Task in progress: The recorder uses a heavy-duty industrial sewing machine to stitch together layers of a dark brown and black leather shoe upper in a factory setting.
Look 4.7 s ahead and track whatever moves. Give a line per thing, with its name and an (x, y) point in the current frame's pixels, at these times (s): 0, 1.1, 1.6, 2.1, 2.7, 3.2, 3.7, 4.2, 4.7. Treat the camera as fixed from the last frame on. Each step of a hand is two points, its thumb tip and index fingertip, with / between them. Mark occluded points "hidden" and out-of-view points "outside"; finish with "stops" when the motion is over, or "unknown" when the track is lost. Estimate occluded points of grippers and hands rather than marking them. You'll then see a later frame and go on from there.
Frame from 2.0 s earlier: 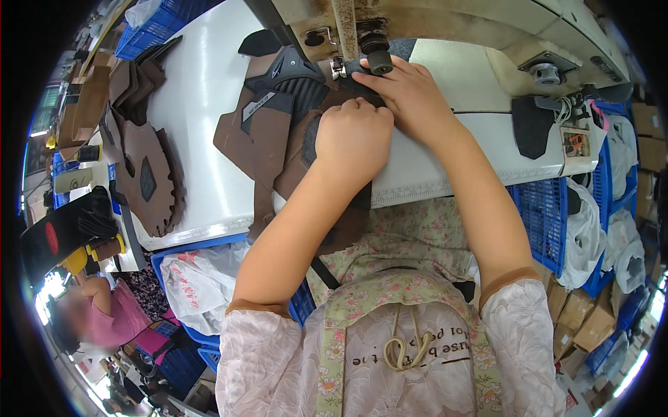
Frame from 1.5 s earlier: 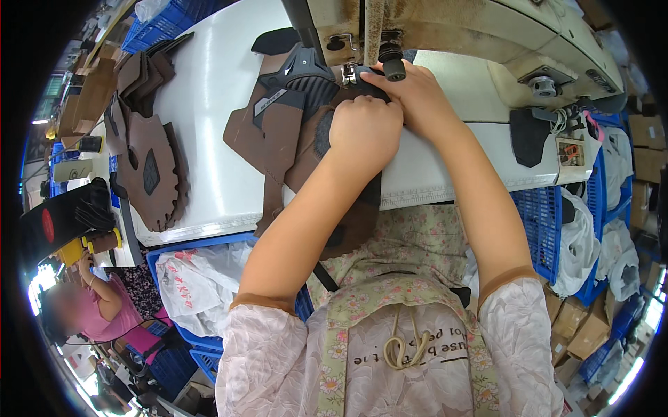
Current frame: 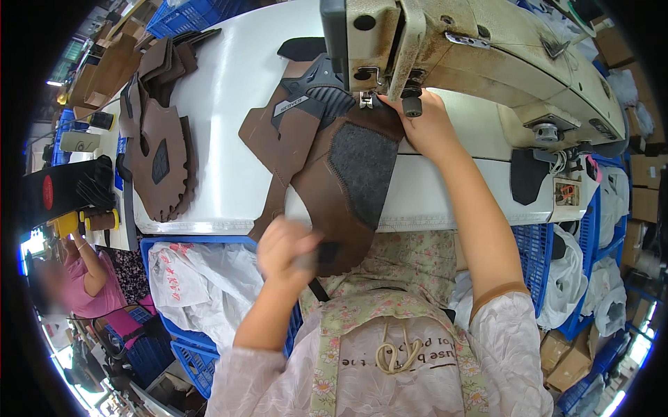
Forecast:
brown and black leather shoe upper: (318, 156) (276, 110) (281, 117) (275, 107) (278, 103) (280, 102) (280, 98) (280, 93) (282, 88)
left hand: (321, 240)/(317, 238) (317, 166)/(343, 136) (334, 148)/(356, 120) (319, 138)/(349, 117) (322, 140)/(352, 115) (323, 139)/(356, 116) (323, 130)/(350, 119) (323, 127)/(351, 113) (317, 124)/(348, 111)
right hand: (401, 111)/(387, 102) (375, 146)/(376, 118) (382, 141)/(368, 124) (387, 139)/(376, 123) (388, 137)/(375, 120) (390, 139)/(379, 118) (392, 137)/(379, 114) (395, 132)/(384, 111) (397, 146)/(391, 137)

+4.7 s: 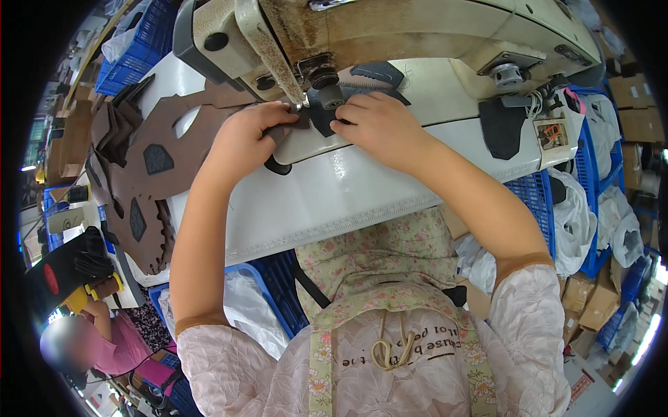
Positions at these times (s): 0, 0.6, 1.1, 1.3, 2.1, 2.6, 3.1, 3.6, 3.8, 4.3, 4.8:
brown and black leather shoe upper: (217, 117) (214, 109) (214, 106) (215, 106) (213, 103) (215, 102) (214, 103) (214, 103) (215, 102) (213, 99) (211, 97)
left hand: (262, 139)/(290, 115) (279, 128)/(289, 110) (277, 127)/(289, 111) (274, 127)/(291, 109) (278, 123)/(289, 105) (268, 127)/(288, 108) (268, 127)/(289, 108) (265, 126)/(286, 108) (278, 119)/(291, 103) (278, 118)/(289, 102) (280, 108)/(288, 93)
right hand: (350, 135)/(341, 128) (342, 133)/(330, 124) (331, 128)/(330, 121) (329, 128)/(324, 118) (330, 123)/(329, 117) (333, 127)/(328, 119) (327, 125)/(330, 120) (325, 121)/(330, 119) (322, 122)/(323, 115) (321, 114)/(328, 113) (312, 107)/(318, 96)

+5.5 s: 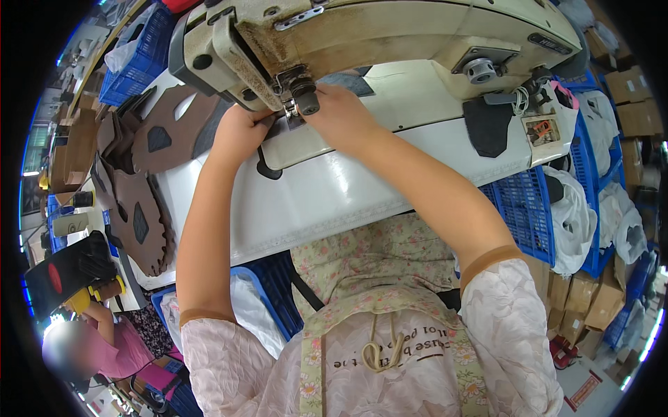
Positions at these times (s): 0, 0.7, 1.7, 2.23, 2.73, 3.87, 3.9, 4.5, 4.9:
brown and black leather shoe upper: (209, 109) (205, 109) (206, 110) (191, 127) (195, 124) (211, 90) (210, 89) (209, 77) (209, 78)
orange thread snips: (542, 131) (542, 131) (542, 131) (534, 134) (549, 131) (300, 187) (300, 193) (267, 115) (276, 90)
left hand: (268, 120)/(279, 107) (268, 121)/(271, 112) (268, 121)/(273, 108) (251, 120)/(258, 105) (248, 131)/(261, 110) (273, 107)/(282, 95) (271, 102)/(281, 90) (266, 71)/(276, 53) (265, 71)/(276, 52)
right hand: (311, 116)/(305, 110) (307, 119)/(305, 111) (308, 114)/(311, 114) (540, 126)/(537, 115) (559, 126)/(554, 119) (281, 181)/(272, 140) (282, 191)/(276, 146) (275, 91)/(261, 97) (293, 65)/(270, 71)

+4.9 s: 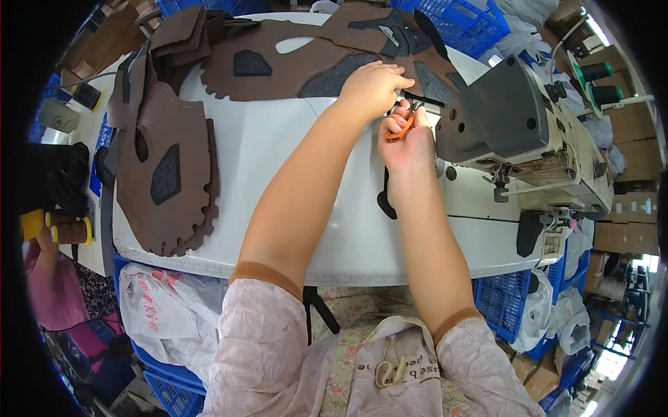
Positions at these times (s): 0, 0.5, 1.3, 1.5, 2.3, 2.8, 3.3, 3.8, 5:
brown and black leather shoe upper: (329, 57) (328, 58) (334, 49) outside (230, 416) outside (248, 377) (251, 378) (259, 397)
orange thread snips: (404, 123) (407, 124) (426, 267) (427, 264) outside (546, 393) (551, 400) (524, 394) outside
left hand: (391, 93)/(409, 83) (386, 92)/(408, 82) (415, 52)/(414, 38) outside outside/(109, 406) (208, 410)/(206, 395) (197, 383)/(194, 367) (196, 385)/(192, 370) (209, 402)/(203, 387)
right hand: (424, 109)/(405, 101) (424, 107)/(406, 98) (425, 255)/(387, 254) (418, 248)/(379, 249) (503, 401)/(516, 367) (497, 387)/(460, 373) (502, 395)/(475, 380) (489, 379)/(480, 321) (434, 407)/(464, 390)

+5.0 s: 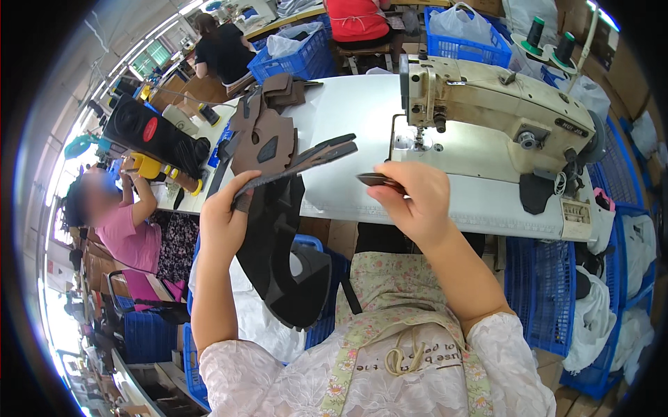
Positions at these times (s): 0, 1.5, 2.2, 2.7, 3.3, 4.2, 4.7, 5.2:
brown and black leather shoe upper: (273, 214) (268, 197) (300, 184) (310, 174) (155, 351) hidden hidden hidden
orange thread snips: (383, 182) (326, 261) (348, 233) (362, 225) (345, 266) (382, 251) (415, 231) (421, 239)
second brown and black leather shoe upper: (261, 133) (261, 133) (261, 133) (261, 133) (261, 133) (256, 138) (252, 109) (239, 130)
left hand: (249, 191)/(255, 173) (205, 110)/(214, 91) (225, 82)/(229, 59) (227, 78)/(226, 55) (103, 322)/(100, 311) (291, 149)/(267, 132) (259, 101)/(257, 107) (260, 143)/(219, 125)
right hand: (360, 194)/(375, 173) (323, 275)/(318, 251) (368, 243)/(348, 226) (378, 233)/(360, 219) (346, 268)/(327, 253) (386, 260)/(376, 238) (415, 239)/(415, 219) (420, 248)/(420, 228)

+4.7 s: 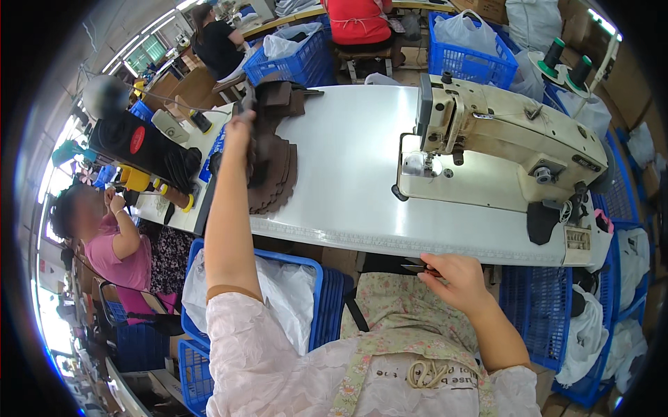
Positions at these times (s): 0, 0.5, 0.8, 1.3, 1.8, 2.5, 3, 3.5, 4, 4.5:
orange thread snips: (425, 269) (430, 276) (445, 268) (569, 242) (577, 240) stops
second brown and black leather shoe upper: (246, 120) (332, 155) (350, 185) (442, 203) (453, 211) (450, 223) (436, 224) (400, 226) (407, 239) (422, 234)
black leather patch: (542, 223) (542, 223) (542, 223) (542, 223) (542, 223) (541, 222) (471, 250) (395, 280) (448, 266) (391, 224)
left hand: (254, 112)/(253, 118) (258, 168)/(210, 145) (338, 277)/(301, 250) (312, 250)/(319, 239) (327, 258)/(333, 251) (334, 263)/(339, 254) (352, 266)/(358, 265) (379, 280)/(384, 265) (436, 268)/(439, 256) (383, 219)/(382, 203)
right hand: (424, 276)/(426, 257) (428, 285)/(430, 265) (441, 275)/(446, 254) (564, 248)/(568, 236) (549, 236)/(555, 231) (524, 233)/(549, 229) (453, 295)/(479, 253) (427, 289)/(426, 271) (474, 227)/(471, 220) (438, 231)/(454, 209)

